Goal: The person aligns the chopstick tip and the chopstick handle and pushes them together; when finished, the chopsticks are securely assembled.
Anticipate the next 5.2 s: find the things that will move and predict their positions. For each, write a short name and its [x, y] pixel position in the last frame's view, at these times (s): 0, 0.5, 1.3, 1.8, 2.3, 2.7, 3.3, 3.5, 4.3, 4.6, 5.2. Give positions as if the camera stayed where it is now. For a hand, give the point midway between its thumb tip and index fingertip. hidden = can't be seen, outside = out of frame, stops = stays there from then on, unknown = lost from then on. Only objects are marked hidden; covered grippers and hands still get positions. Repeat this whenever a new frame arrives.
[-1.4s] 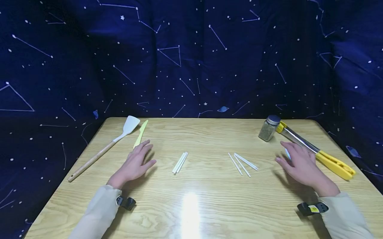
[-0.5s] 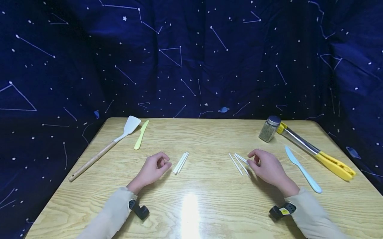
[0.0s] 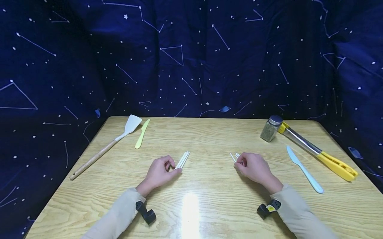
white chopstick handle: [184, 161] [186, 164] [188, 156] [194, 155] [206, 158] [208, 159] [208, 160] [208, 162] [209, 162] [208, 161] [209, 173]
white chopstick tip: [233, 159] [233, 158] [237, 148] [242, 148] [240, 149] [237, 150] [236, 152] stops
left hand: [182, 169] [181, 170] [183, 163] [189, 161] [201, 163] [202, 164] [202, 164] [202, 165] [203, 166] [202, 165] [208, 167]
right hand: [241, 163] [240, 164] [242, 153] [245, 147] [244, 148] [240, 151] [240, 152] [241, 152] [238, 155] stops

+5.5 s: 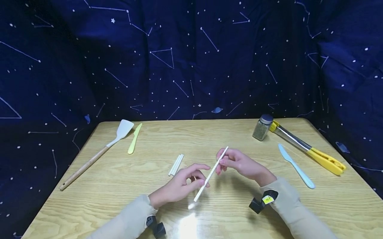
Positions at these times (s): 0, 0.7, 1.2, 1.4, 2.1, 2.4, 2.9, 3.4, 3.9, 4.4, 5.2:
white chopstick handle: [202, 189] [203, 193] [176, 179] [165, 174] [148, 172] [145, 176] [142, 173] stops
white chopstick tip: [218, 161] [206, 161] [177, 150] [167, 148] [157, 152] [149, 155] [146, 152] stops
left hand: [211, 175] [212, 180] [184, 166] [174, 162] [158, 160] [155, 163] [152, 161] [151, 153] [172, 167] [175, 170] [178, 172]
right hand: [223, 161] [220, 161] [235, 160] [239, 161] [239, 161] [239, 161] [239, 161] [240, 161] [240, 163] [240, 166] [240, 163]

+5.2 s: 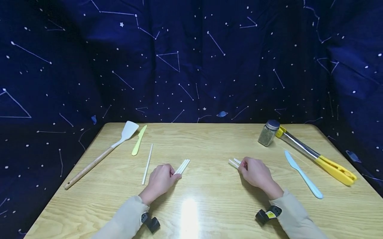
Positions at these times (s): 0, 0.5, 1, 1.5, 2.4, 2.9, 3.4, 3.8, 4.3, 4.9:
white chopstick handle: [183, 168] [182, 169] [187, 163] [201, 165] [211, 165] [213, 166] [213, 167] [213, 167] [213, 169] [213, 170]
white chopstick tip: [236, 165] [233, 163] [238, 160] [242, 158] [240, 156] [240, 157] [239, 159] stops
left hand: [182, 175] [182, 175] [187, 169] [199, 171] [208, 171] [209, 172] [209, 173] stops
right hand: [245, 168] [242, 165] [242, 161] [245, 159] [242, 156] [242, 157] [242, 157] [241, 159] stops

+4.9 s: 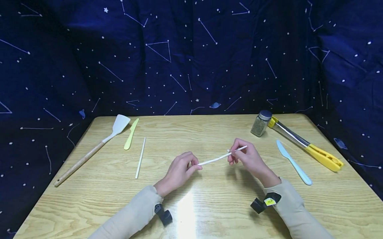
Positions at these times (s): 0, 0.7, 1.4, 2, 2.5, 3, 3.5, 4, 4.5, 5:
white chopstick handle: [207, 163] [208, 165] [207, 182] [207, 191] [199, 185] [175, 172] [159, 170] [158, 174] [149, 172] [144, 170]
white chopstick tip: [232, 153] [232, 154] [226, 157] [221, 161] [207, 155] [176, 144] [158, 146] [156, 152] [153, 151] [147, 148]
left hand: [204, 167] [206, 171] [215, 172] [218, 183] [206, 176] [183, 164] [166, 162] [166, 166] [159, 163] [153, 160]
right hand: [236, 152] [234, 154] [228, 157] [222, 162] [230, 155] [248, 156] [244, 159] [244, 160] [245, 160] [241, 157]

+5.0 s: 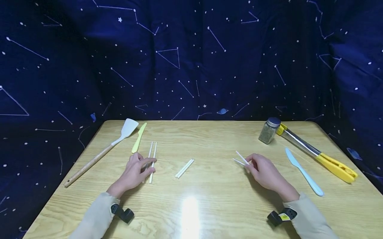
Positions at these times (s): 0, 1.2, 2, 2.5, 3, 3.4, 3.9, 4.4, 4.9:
white chopstick handle: [184, 168] [184, 168] [184, 168] [187, 168] [193, 165] [202, 164] [209, 163] [210, 166] [214, 166]
white chopstick tip: [244, 159] [250, 156] [248, 155] [247, 154] [243, 152] [238, 153] [236, 154] [235, 157] [238, 155]
left hand: [160, 164] [175, 168] [186, 170] [188, 171] [194, 168] [204, 167] [210, 167] [211, 170] [213, 171]
right hand: [249, 163] [250, 163] [244, 161] [245, 160] [240, 155] [236, 155] [234, 155] [235, 160] [234, 158]

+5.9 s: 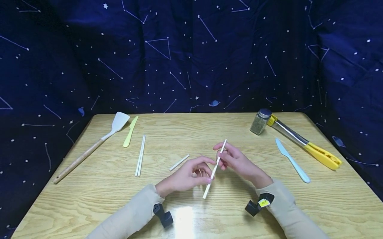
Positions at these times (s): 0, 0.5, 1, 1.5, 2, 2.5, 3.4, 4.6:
white chopstick handle: [209, 184] [207, 187] [190, 173] [165, 163] [156, 166] [156, 166] [155, 165] [156, 159]
white chopstick tip: [220, 154] [215, 156] [195, 144] [170, 136] [161, 144] stops
white chopstick tip: [231, 153] [231, 153] [231, 153] [231, 153] [231, 153] [231, 153] [236, 152] [250, 146]
left hand: [218, 172] [216, 175] [198, 162] [173, 154] [165, 158] [163, 157] [165, 150] [187, 165]
right hand: [220, 152] [218, 155] [225, 149] [235, 146] [242, 150] [243, 153] [245, 157] [247, 153]

